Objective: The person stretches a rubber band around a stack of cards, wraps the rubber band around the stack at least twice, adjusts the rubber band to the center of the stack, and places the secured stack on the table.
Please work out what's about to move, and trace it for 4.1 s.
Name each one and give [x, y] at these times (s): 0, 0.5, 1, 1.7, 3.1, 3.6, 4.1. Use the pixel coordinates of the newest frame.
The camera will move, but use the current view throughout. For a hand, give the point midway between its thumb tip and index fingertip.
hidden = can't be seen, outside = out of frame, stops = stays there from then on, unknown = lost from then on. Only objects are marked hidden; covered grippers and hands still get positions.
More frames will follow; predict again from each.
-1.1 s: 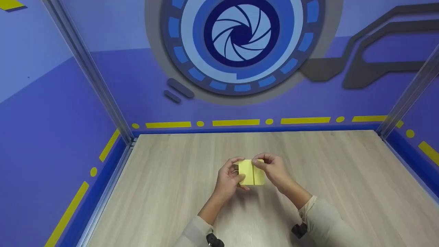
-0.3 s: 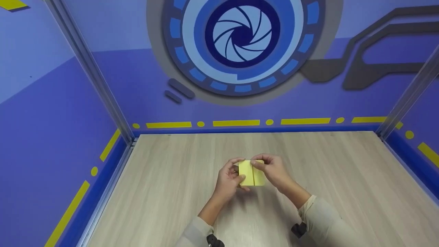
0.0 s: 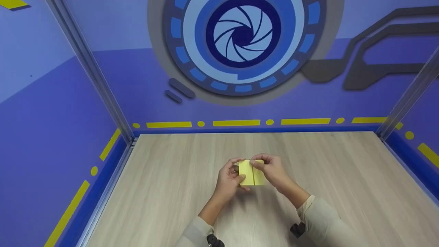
right hand: [254, 164] [254, 164] [255, 181] [251, 182] [257, 167] stops

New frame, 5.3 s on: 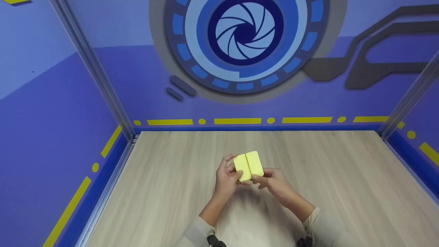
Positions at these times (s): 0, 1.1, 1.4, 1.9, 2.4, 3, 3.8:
yellow card stack with rubber band: [248, 166] [248, 168] [248, 171] [250, 178] [251, 181] [250, 171] [248, 163]
left hand: [242, 166] [242, 166] [241, 169] [245, 181] [246, 183] [245, 173] [243, 166]
right hand: [253, 178] [257, 171] [258, 174] [259, 182] [261, 191] [259, 177] [259, 168]

